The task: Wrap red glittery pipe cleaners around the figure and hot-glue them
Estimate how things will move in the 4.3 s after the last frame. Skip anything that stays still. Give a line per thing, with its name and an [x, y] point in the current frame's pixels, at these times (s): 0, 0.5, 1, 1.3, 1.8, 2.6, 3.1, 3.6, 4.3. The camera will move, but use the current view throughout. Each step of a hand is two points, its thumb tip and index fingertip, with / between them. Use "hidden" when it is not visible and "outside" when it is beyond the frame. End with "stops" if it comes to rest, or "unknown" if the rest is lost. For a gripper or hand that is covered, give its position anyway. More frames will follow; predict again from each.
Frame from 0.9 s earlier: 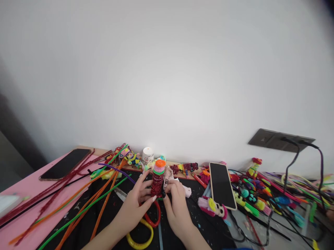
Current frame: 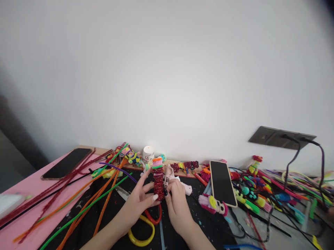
red glittery pipe cleaner figure: [158, 179] [160, 180] [160, 181] [159, 182] [158, 180] [159, 179] [158, 179] [157, 179] [150, 174]
left hand: [158, 192]/[149, 168] [158, 193]/[150, 169] [158, 194]/[149, 170] [157, 194]/[150, 170] [157, 193]/[150, 169] [158, 192]/[150, 169] [158, 195]/[148, 169] [158, 195]/[150, 169] [152, 186]/[140, 164]
right hand: [169, 193]/[166, 197] [168, 192]/[166, 194] [168, 194]/[164, 194] [168, 194]/[165, 194] [166, 194]/[163, 190] [166, 192]/[159, 186] [165, 193]/[160, 191] [164, 193]/[159, 192] [164, 197]/[158, 183]

